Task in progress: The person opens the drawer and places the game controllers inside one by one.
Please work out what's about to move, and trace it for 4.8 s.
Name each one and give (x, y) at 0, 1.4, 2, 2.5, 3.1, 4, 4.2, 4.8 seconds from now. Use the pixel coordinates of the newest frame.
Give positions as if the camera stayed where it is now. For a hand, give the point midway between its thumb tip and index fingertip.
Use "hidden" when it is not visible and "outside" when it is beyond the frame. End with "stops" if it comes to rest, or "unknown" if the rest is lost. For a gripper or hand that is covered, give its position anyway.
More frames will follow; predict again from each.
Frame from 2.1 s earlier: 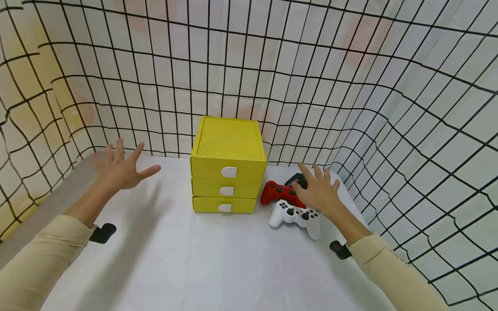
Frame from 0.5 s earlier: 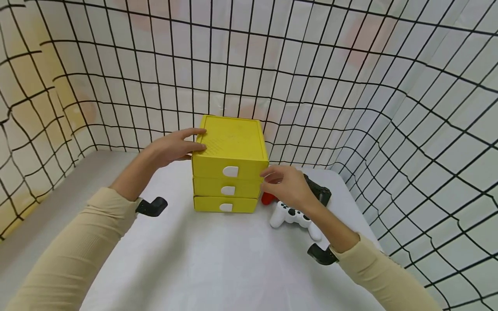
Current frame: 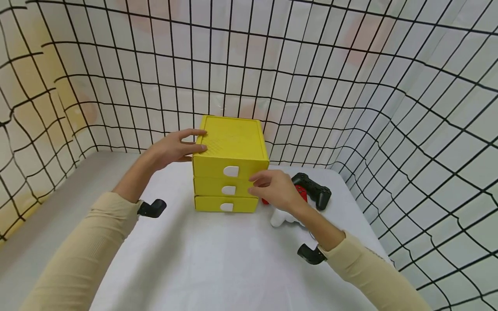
yellow drawer with white handle: (230, 168) (230, 169) (229, 172) (229, 184) (229, 199) stops
right hand: (252, 186) (239, 170) (239, 173) (241, 185) (240, 202) (241, 206) (243, 200) (271, 173)

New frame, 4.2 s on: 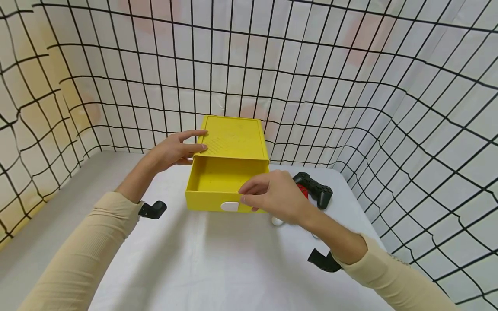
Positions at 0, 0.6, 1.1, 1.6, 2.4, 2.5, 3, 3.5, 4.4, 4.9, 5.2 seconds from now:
white game controller: (279, 220) (279, 220) (279, 220) (279, 220) (293, 211) (292, 211) (293, 211) (292, 211) (294, 204) (297, 189) (302, 176)
right hand: (244, 198) (272, 172) (293, 183) (304, 199) (308, 212) (308, 213) (306, 213) (305, 213) (308, 208) (314, 191) (320, 177)

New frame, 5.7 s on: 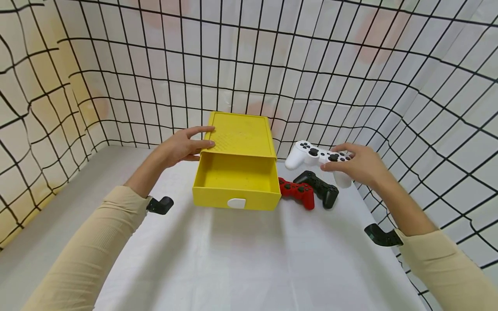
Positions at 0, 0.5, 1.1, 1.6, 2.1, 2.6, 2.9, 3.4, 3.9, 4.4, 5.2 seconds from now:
white game controller: (321, 158) (305, 150) (287, 160) (281, 166) (275, 168) (266, 170) (258, 169) (250, 169) (242, 169) (239, 170) (237, 174)
right hand: (329, 158) (314, 150) (297, 159) (291, 166) (285, 169) (276, 168) (268, 167) (258, 169) (250, 169) (247, 169) (245, 173)

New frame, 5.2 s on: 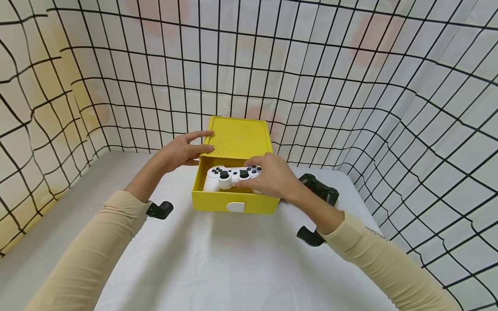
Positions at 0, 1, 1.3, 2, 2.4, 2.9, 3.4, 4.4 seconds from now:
right hand: (243, 176) (244, 177) (245, 176) (250, 175) (254, 174) (269, 183) (269, 179) (269, 176)

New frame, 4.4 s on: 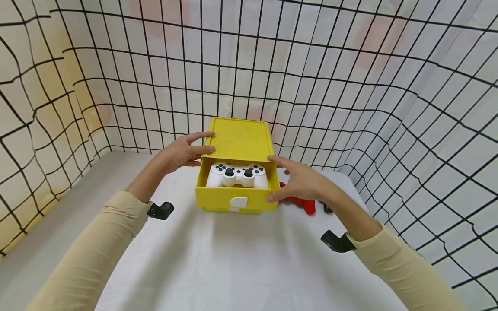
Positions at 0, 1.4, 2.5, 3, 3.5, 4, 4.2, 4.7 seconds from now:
yellow drawer with white handle: (238, 199) (238, 183) (239, 178) (239, 175) (239, 170) stops
right hand: (270, 177) (269, 170) (270, 168) (270, 167) (270, 164) (270, 164) (270, 165) (264, 179)

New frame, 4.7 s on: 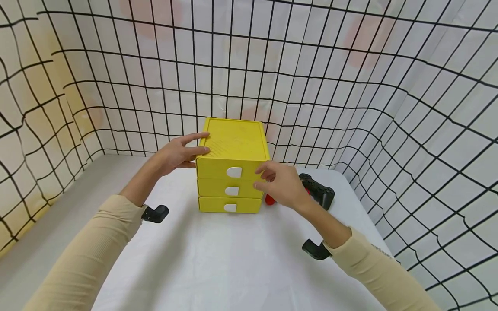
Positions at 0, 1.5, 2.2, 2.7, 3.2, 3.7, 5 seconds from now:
yellow drawer with white handle: (231, 189) (231, 189) (231, 190) (230, 193) (231, 202) (230, 212) (231, 222)
right hand: (259, 178) (239, 191) (240, 191) (240, 196) (240, 204) (240, 215) (241, 227)

